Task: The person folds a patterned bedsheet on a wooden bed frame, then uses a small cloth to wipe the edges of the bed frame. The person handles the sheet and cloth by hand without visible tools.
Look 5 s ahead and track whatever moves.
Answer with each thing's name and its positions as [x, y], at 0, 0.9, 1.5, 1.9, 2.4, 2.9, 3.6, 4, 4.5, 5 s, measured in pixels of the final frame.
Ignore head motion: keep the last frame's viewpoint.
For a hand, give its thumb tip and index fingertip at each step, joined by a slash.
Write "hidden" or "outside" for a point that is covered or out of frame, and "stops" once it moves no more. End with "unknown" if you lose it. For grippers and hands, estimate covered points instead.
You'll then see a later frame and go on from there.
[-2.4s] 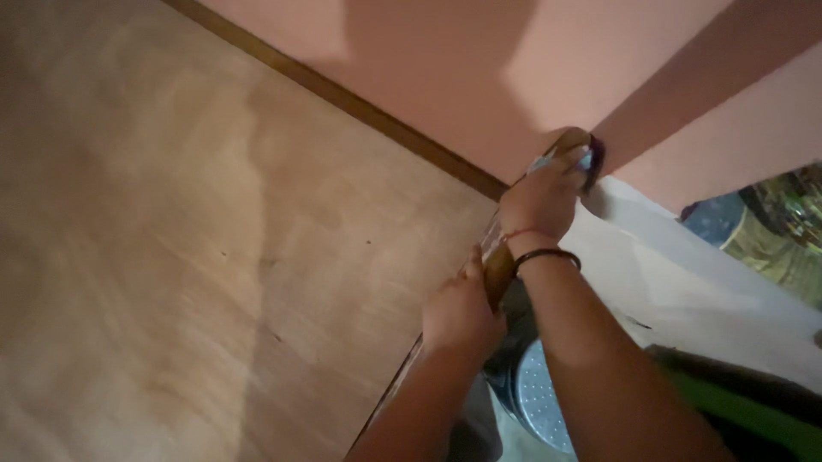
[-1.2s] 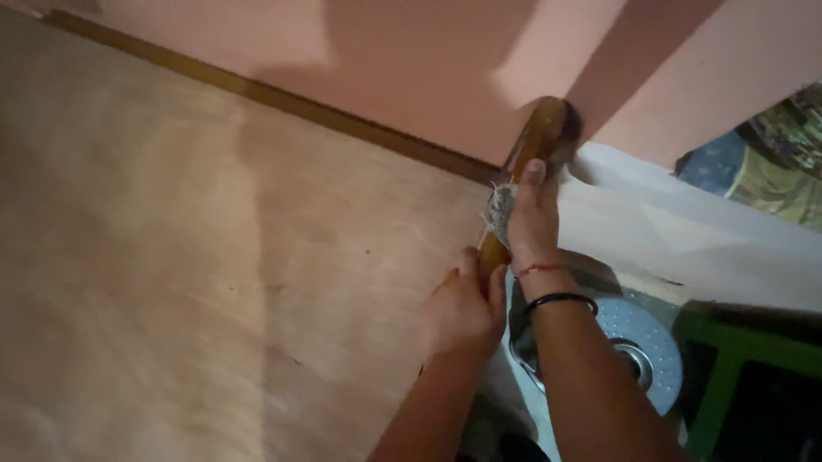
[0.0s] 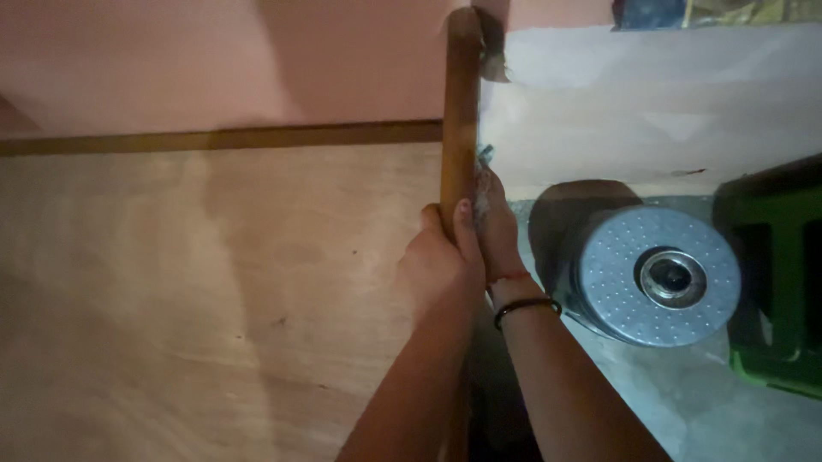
small blue patterned cloth: [483, 180] [484, 192] [485, 212] [485, 212] [486, 219] [488, 226] hidden hidden hidden hidden
left hand: [462, 206]/[445, 218] [462, 203]/[445, 219] [466, 197]/[451, 213] [465, 195]/[449, 215] [469, 182]/[450, 201] [478, 287]/[430, 254] [481, 282]/[436, 255] [477, 270]/[441, 249] [477, 267]/[439, 249] [459, 411]/[418, 382]
right hand: [479, 180]/[475, 164] [474, 196]/[477, 174] [477, 229]/[466, 220] [472, 217]/[458, 211] [470, 274]/[465, 264] [488, 242]/[470, 221] [488, 288]/[437, 275] [491, 321]/[462, 301] [480, 311]/[453, 295] [474, 379]/[446, 372]

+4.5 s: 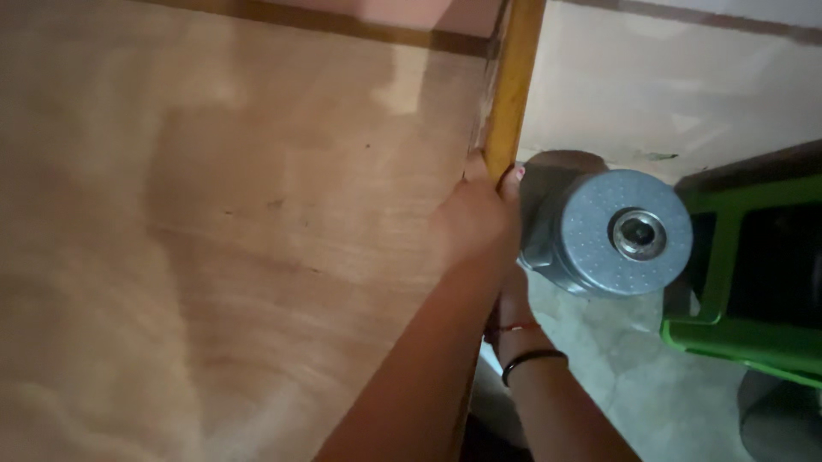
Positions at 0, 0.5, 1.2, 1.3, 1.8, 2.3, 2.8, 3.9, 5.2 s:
small blue patterned cloth: hidden hidden hidden hidden [451, 407] [452, 403] [456, 433] hidden hidden
left hand: [519, 169]/[476, 153] [487, 302]/[439, 281] [480, 314]/[453, 321] [473, 318]/[450, 328] [474, 316]/[445, 318] [474, 311]/[448, 311] [469, 305]/[440, 304] outside [486, 446]/[442, 415]
right hand: [497, 227]/[470, 213] [483, 291]/[450, 288] [463, 366]/[424, 373] [459, 388]/[420, 395] [465, 410]/[426, 392] [456, 428]/[419, 405] [452, 441]/[417, 413] outside outside

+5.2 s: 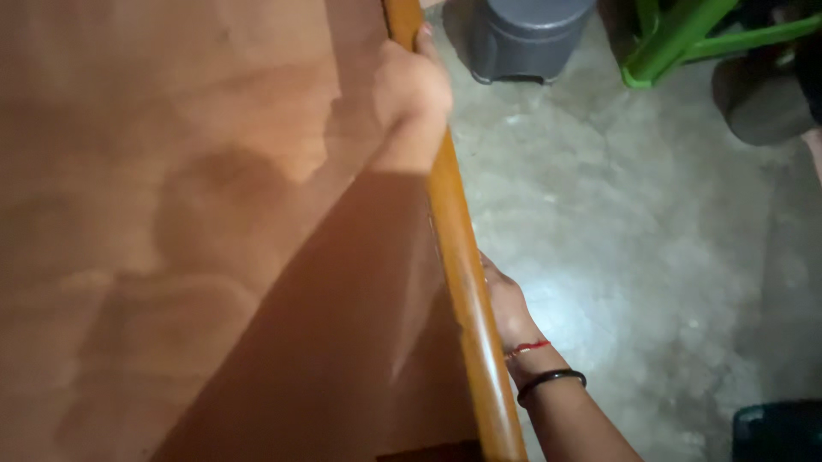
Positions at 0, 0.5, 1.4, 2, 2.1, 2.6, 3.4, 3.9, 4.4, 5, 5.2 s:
small blue patterned cloth: hidden [495, 288] [537, 427] outside outside outside outside outside hidden outside outside
left hand: [428, 23]/[403, 52] [478, 199]/[432, 182] [508, 338]/[451, 304] [504, 329]/[445, 296] [512, 346]/[446, 309] [533, 461]/[499, 421] outside outside unknown
right hand: [471, 260]/[458, 247] [495, 271]/[471, 253] [534, 416]/[499, 398] outside/[505, 453] outside/[514, 461] outside outside outside unknown

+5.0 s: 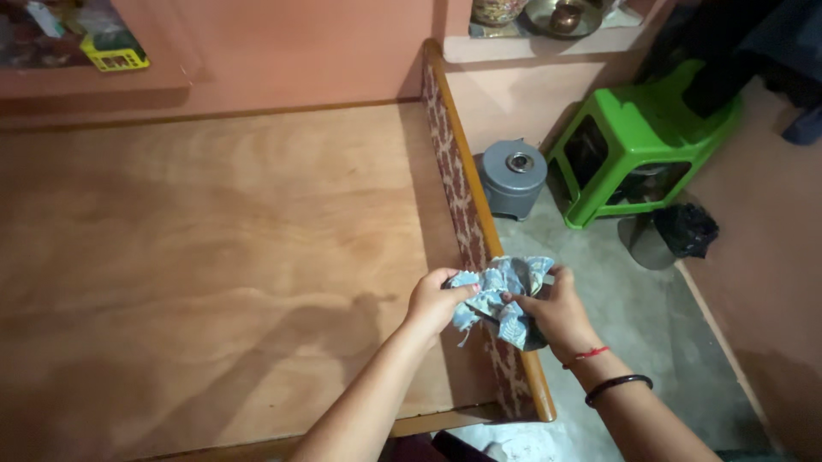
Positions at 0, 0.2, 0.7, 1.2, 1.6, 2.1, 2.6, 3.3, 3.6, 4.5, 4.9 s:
small blue patterned cloth: [502, 298] [521, 291] [581, 252] [642, 231] [621, 191] [572, 132] [516, 94] [471, 53] [438, 51] [394, 75] [380, 72]
left hand: [478, 286]/[471, 279] [499, 280]/[493, 283] [559, 230]/[554, 236] [616, 217]/[610, 222] [596, 178]/[594, 182] [548, 116]/[547, 121] [498, 85]/[495, 88] [455, 53]/[452, 54] [428, 61]/[423, 67] [403, 85]/[396, 88] [396, 92]/[388, 98]
right hand: [510, 294]/[537, 270] [534, 286]/[565, 256] [606, 243]/[592, 241] [678, 233]/[655, 221] [654, 192]/[635, 183] [599, 124]/[581, 119] [531, 79]/[527, 83] [476, 44]/[465, 44] [441, 40]/[433, 41] [394, 60]/[393, 62] [376, 64]/[375, 65]

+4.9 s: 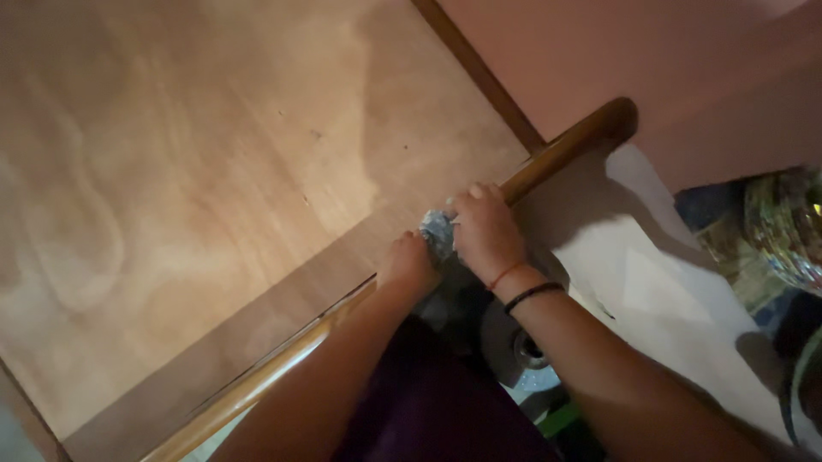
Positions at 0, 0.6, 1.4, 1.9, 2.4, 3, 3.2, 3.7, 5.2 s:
small blue patterned cloth: [439, 236] [467, 207] [490, 192] [502, 185] [418, 249] [511, 192] [465, 217] [520, 189] [446, 246]
left hand: [436, 265]/[422, 247] [441, 267]/[428, 245] [448, 267]/[427, 249] [439, 262]/[420, 255] [446, 260]/[428, 250] [438, 267]/[419, 263] [440, 269]/[420, 261] [441, 277]/[422, 266] [425, 322]/[400, 294]
right hand: [458, 219]/[454, 216] [464, 186]/[480, 184] [443, 236]/[447, 234] [508, 180]/[516, 183] [443, 230]/[447, 230] [501, 182]/[505, 182] [476, 204]/[478, 203] [491, 186]/[493, 185] [466, 245]/[468, 241]

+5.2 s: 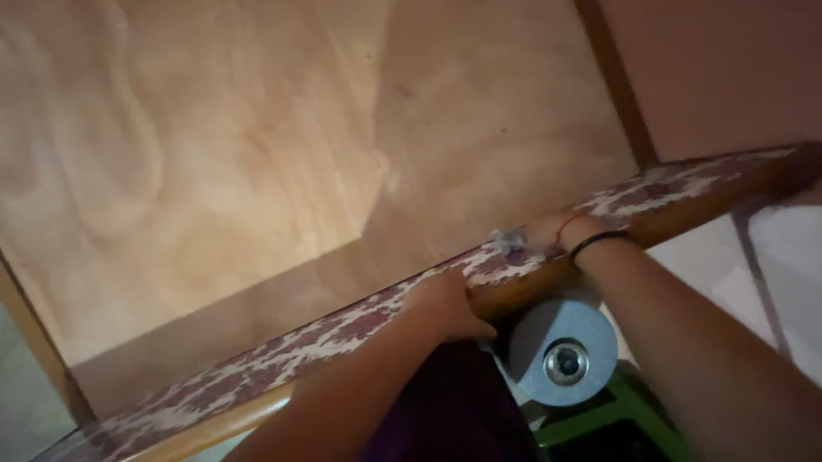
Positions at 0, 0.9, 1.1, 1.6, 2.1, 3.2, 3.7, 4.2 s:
small blue patterned cloth: [510, 240] [525, 246] [480, 266] [471, 282] [464, 280] [459, 276] [444, 275] [438, 286]
left hand: [488, 338]/[459, 294] [509, 356]/[469, 335] [515, 355]/[477, 332] [464, 372]/[445, 346] [421, 382]/[409, 351] [415, 341]/[393, 314] [404, 342]/[395, 317] [328, 396]/[325, 369]
right hand: [535, 244]/[535, 237] [544, 235]/[548, 228] [498, 268]/[503, 263] [512, 278]/[511, 273] [488, 289]/[490, 278] [431, 280]/[439, 279] [419, 270]/[431, 270] [410, 296]/[422, 292]

